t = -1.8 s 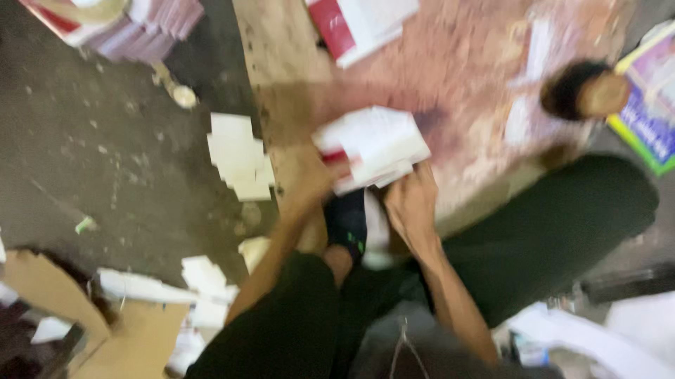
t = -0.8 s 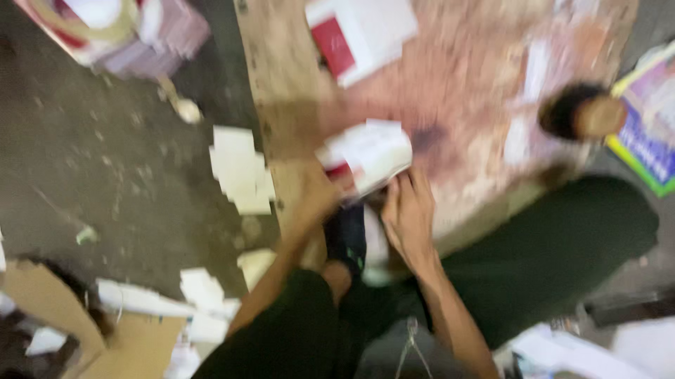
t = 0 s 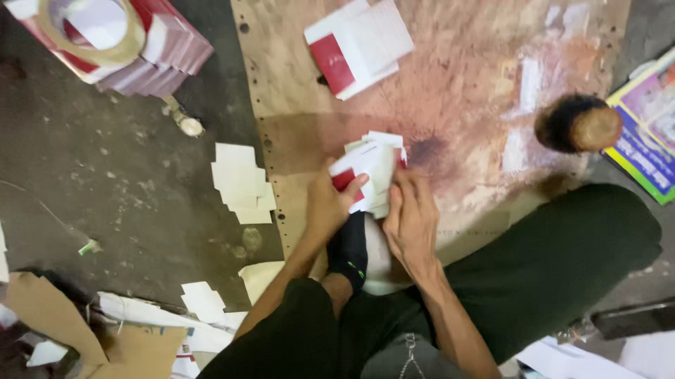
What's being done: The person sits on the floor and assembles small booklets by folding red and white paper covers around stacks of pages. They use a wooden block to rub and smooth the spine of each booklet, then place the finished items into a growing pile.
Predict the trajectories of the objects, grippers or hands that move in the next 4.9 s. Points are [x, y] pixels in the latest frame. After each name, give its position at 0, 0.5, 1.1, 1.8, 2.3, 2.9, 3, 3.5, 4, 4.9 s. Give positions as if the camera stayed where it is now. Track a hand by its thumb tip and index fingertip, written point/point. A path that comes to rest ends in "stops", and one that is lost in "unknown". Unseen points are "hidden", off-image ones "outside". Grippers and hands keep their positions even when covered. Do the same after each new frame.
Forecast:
first bunch of red and white paper covers: [364, 177] [363, 174] [367, 178] [347, 175] [352, 161] [341, 143] [357, 170] [335, 154] [368, 167] [377, 166]
left hand: [354, 169]/[339, 155] [359, 173]/[339, 145] [347, 174]/[339, 174] [339, 176]/[334, 169] [337, 167]/[331, 163] [333, 160]/[329, 158] [349, 171]/[337, 164] [339, 166]/[335, 159] [348, 167]/[339, 161] [376, 180]/[376, 154]
right hand: [392, 180]/[397, 158] [387, 175]/[392, 156] [383, 185]/[396, 170] [389, 180]/[396, 168] [378, 197]/[388, 175] [379, 197]/[386, 176] [380, 189]/[386, 171] [376, 200]/[384, 186] [374, 198]/[381, 181] [396, 193]/[386, 154]

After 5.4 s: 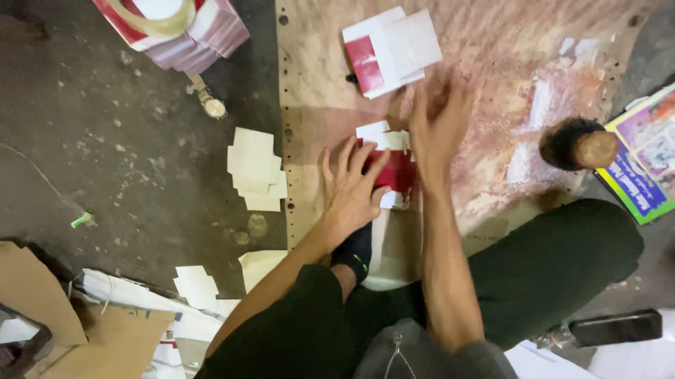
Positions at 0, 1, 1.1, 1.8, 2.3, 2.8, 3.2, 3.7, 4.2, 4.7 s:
first bunch of red and white paper covers: [386, 168] [416, 160] stops
second bunch of red and white paper covers: [390, 52] [387, 190] [371, 179] [372, 170] [378, 196] [381, 203] [376, 177] [382, 187] [374, 205] [373, 205]
left hand: [383, 191]/[382, 154] [369, 200]/[375, 183] [361, 191]/[358, 170] [342, 185]/[342, 166] [355, 211]/[356, 198] [358, 203]/[334, 177] [358, 200]/[357, 194] [360, 205]/[355, 201] [355, 201]/[332, 173] [360, 200]/[346, 179]
right hand: [418, 95]/[446, 79] [409, 182]/[412, 177] [396, 190]/[401, 186] [419, 284]/[413, 267] [400, 218]/[402, 207] [411, 214]/[406, 196] [407, 216]/[407, 205] [408, 209]/[410, 197] [401, 215]/[403, 197] [399, 206]/[400, 192]

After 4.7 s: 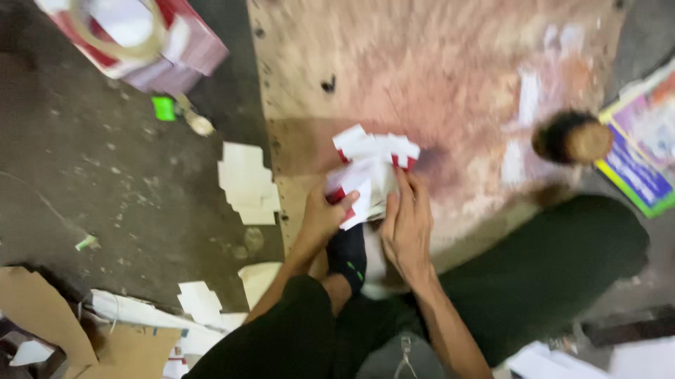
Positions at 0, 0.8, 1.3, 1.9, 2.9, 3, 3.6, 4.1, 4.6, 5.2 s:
second bunch of red and white paper covers: [361, 189] [345, 151] [339, 144] [354, 175] [353, 162] [331, 127] [351, 166] [356, 159] [352, 162] [355, 175]
left hand: [350, 184]/[334, 162] [347, 184]/[341, 166] [333, 166]/[326, 154] [349, 169]/[333, 146] [348, 157]/[338, 141] [329, 147]/[327, 137] [349, 156]/[332, 129] [350, 155]/[325, 125] [336, 148]/[324, 136] [350, 167]/[333, 139]
right hand: [389, 188]/[389, 173] [377, 193]/[383, 174] [379, 195]/[384, 177] [380, 176]/[385, 156] [370, 171]/[384, 144] [370, 189]/[380, 169] [372, 172]/[382, 152] [375, 177]/[382, 154] [372, 185]/[382, 160] [371, 182]/[379, 156]

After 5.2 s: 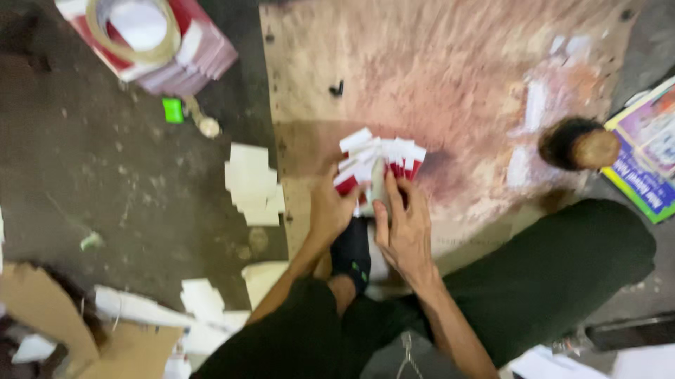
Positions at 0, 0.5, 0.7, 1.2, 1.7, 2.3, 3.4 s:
second bunch of red and white paper covers: [361, 183] [360, 173] [329, 140] [348, 163] [359, 170] [353, 167] [365, 184]
left hand: [356, 176]/[340, 148] [353, 171]/[336, 148] [338, 160]/[334, 143] [347, 163]/[335, 152] [355, 167]/[334, 155] [350, 163]/[332, 155] [372, 173]/[361, 158]
right hand: [377, 190]/[385, 165] [374, 186]/[384, 158] [376, 198]/[385, 179] [373, 202]/[382, 180] [377, 188]/[383, 166] [386, 190]/[385, 174] [388, 189]/[385, 172]

